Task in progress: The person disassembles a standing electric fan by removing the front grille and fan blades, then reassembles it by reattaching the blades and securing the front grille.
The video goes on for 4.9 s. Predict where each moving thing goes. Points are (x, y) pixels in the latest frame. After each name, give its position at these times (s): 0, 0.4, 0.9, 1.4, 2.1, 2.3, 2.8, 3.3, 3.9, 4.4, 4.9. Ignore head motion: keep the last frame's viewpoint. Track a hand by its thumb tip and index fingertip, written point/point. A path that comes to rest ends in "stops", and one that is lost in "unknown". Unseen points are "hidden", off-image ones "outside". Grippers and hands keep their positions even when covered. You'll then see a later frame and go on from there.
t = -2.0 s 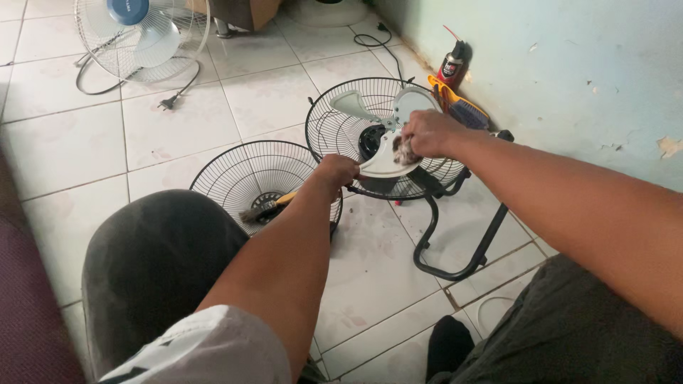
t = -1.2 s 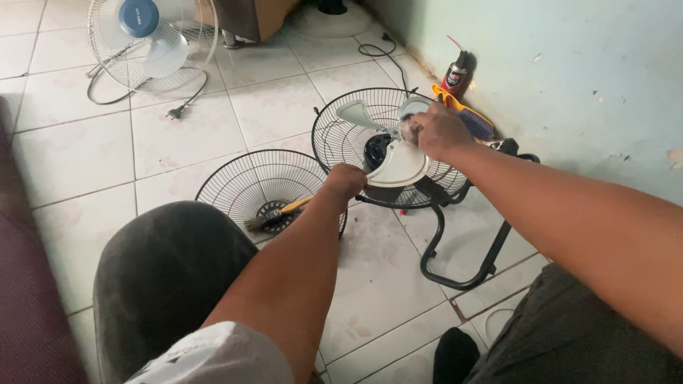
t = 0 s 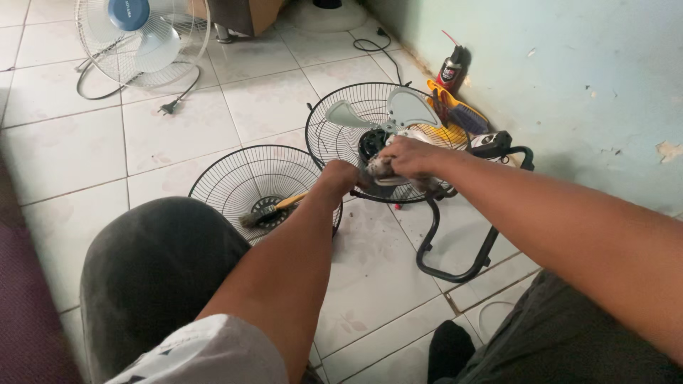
dirty gray rag: (381, 166) (427, 160) (397, 136) (389, 126) (384, 144) (384, 134) (375, 139) (367, 174) (363, 170) (366, 169) (369, 166)
left hand: (362, 183)/(360, 184) (337, 165)/(350, 169) (359, 166)/(358, 176) (349, 168)/(351, 178) (346, 171)/(353, 181) (345, 169)/(351, 179) (345, 169)/(351, 176) (343, 175)/(350, 182) (344, 175)/(351, 179) (351, 175)/(360, 180) (357, 175)/(366, 175)
right hand: (397, 163)/(380, 158) (444, 156)/(427, 154) (403, 135)/(395, 128) (402, 130)/(386, 122) (399, 146)/(382, 137) (395, 140)/(383, 126) (389, 143)/(377, 135) (382, 175)/(366, 171) (379, 177)/(366, 166) (383, 177)/(373, 172) (380, 172)/(372, 165)

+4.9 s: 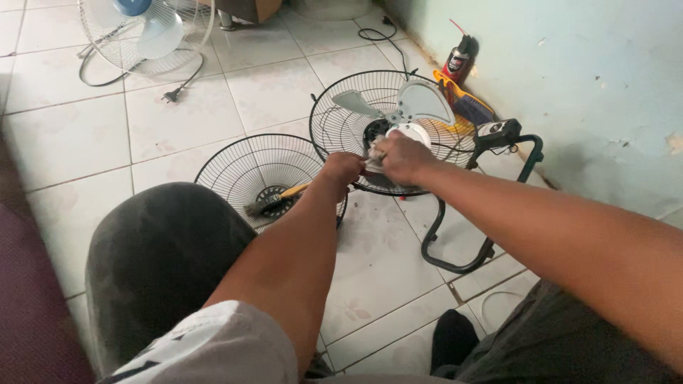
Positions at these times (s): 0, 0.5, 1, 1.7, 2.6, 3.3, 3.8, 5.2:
dirty gray rag: (376, 155) (370, 160) (378, 151) (387, 159) (388, 116) (387, 135) (392, 135) (373, 148)
left hand: (363, 164)/(372, 164) (362, 169)/(364, 171) (364, 167)/(369, 164) (367, 173)/(359, 180) (364, 161)/(360, 170) (348, 171)/(358, 173) stops
right hand: (386, 161)/(378, 154) (383, 168)/(369, 164) (395, 150)/(374, 139) (404, 157)/(386, 155) (404, 128)/(391, 110) (397, 140)/(388, 139) (405, 137)/(387, 130) (387, 167)/(378, 162)

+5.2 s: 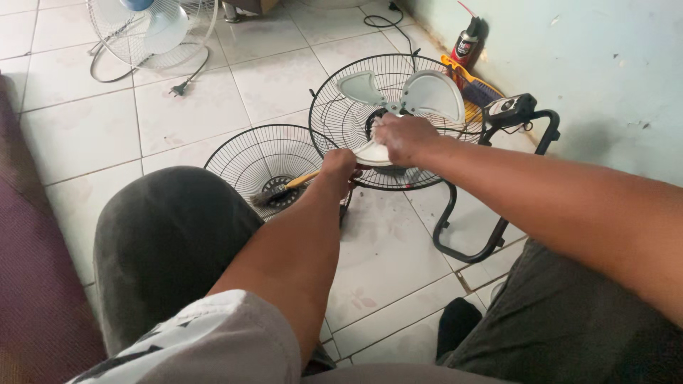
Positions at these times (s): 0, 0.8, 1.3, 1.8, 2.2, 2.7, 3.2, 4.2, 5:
black floor fan with metal blades: (393, 122) (394, 119) (394, 119) (395, 119) (394, 118) (395, 115) (399, 114) (401, 110) (437, 68)
dirty gray rag: (378, 130) (367, 164) (368, 159) (377, 154) (406, 142) (413, 144) (421, 144) (406, 205) (406, 205)
left hand: (350, 157)/(361, 159) (349, 139)/(360, 154) (350, 132)/(364, 158) (360, 138)/(366, 155) (362, 159)/(367, 167) (377, 164)/(372, 162) (372, 159)/(365, 136) (358, 154)/(350, 144) (364, 94)/(371, 68)
right hand: (392, 149)/(383, 145) (388, 167)/(376, 167) (385, 165)/(374, 162) (402, 162)/(388, 156) (420, 149)/(402, 143) (421, 148)/(410, 141) (424, 149)/(416, 139) (453, 169)/(453, 169) (430, 172)/(419, 170)

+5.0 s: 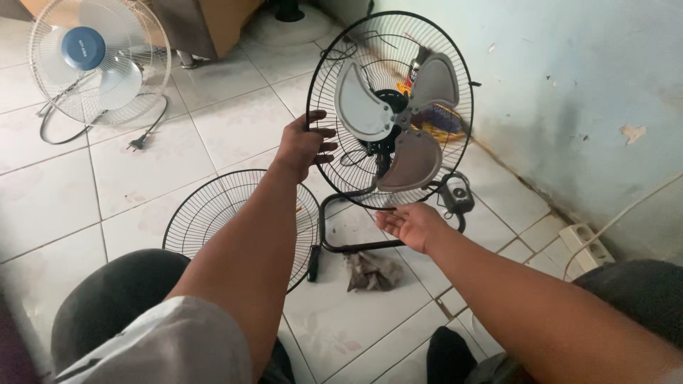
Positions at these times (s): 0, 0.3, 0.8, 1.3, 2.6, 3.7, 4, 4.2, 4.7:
black floor fan with metal blades: (390, 112) (386, 119) (387, 119) (383, 120) (380, 131) (377, 135) stops
black wire front grille: (222, 224) (222, 224) (222, 224) (222, 224) (222, 224) (225, 238) (233, 246) (242, 261) (265, 270)
left hand: (320, 143)/(324, 116) (310, 139)/(319, 115) (324, 149)/(321, 144) (313, 150)/(315, 150) (310, 178)/(310, 181) (294, 246)/(274, 248) (298, 269)/(296, 262) (319, 258)/(311, 255) (313, 199)/(303, 206)
right hand: (398, 209)/(388, 208) (387, 217)/(381, 216) (411, 168)/(414, 168) (453, 162)/(453, 164) (441, 191)/(437, 188) (419, 200)/(420, 198) (409, 209)/(403, 213) (393, 226)/(387, 228) (328, 247)/(316, 240)

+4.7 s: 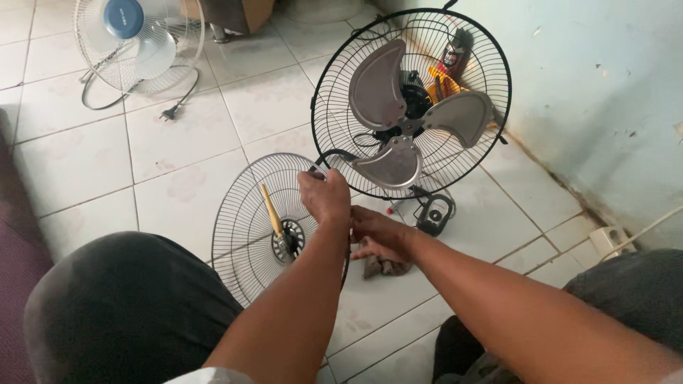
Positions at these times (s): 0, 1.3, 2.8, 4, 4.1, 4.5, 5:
black floor fan with metal blades: (411, 109) (411, 109) (411, 109) (411, 109) (411, 109) (406, 93) (410, 93)
black wire front grille: (282, 235) (408, 245) (430, 110) (425, 112) (427, 117) (422, 105) (423, 104)
left hand: (331, 174)/(321, 180) (325, 145)/(331, 158) (224, 15)/(259, 51) (337, 60)/(333, 70) (338, 66)/(336, 82) (322, 60)/(336, 78) (320, 66)/(336, 81)
right hand: (344, 220)/(332, 215) (439, 144)/(429, 143) (545, 107)/(512, 124) (544, 73)/(530, 113) (537, 57)/(530, 93) (530, 60)/(525, 101) (526, 56)/(520, 96)

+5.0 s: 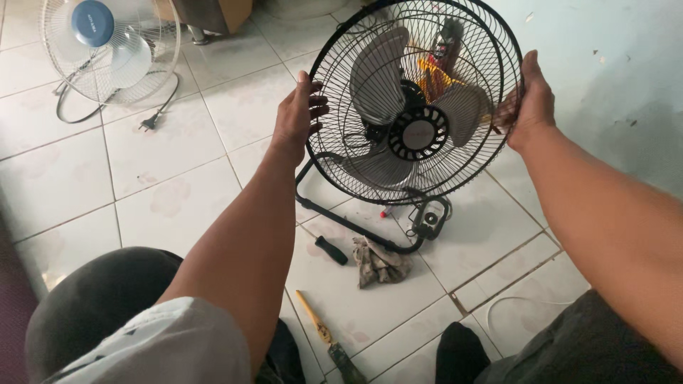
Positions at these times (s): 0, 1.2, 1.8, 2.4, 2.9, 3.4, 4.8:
black wire front grille: (416, 119) (420, 122) (415, 120) (426, 174) (407, 211) (416, 196) (409, 113)
left hand: (302, 74)/(323, 88) (299, 96)/(307, 98) (298, 123)/(306, 121) (306, 137)/(303, 119) (310, 112)/(303, 104) (310, 130)/(306, 126) (301, 130)/(306, 128)
right hand: (536, 50)/(529, 96) (540, 47)/(531, 91) (529, 47)/(506, 86) (498, 97)/(489, 109) (484, 135)/(491, 120) (491, 107)/(500, 133) (516, 36)/(515, 62)

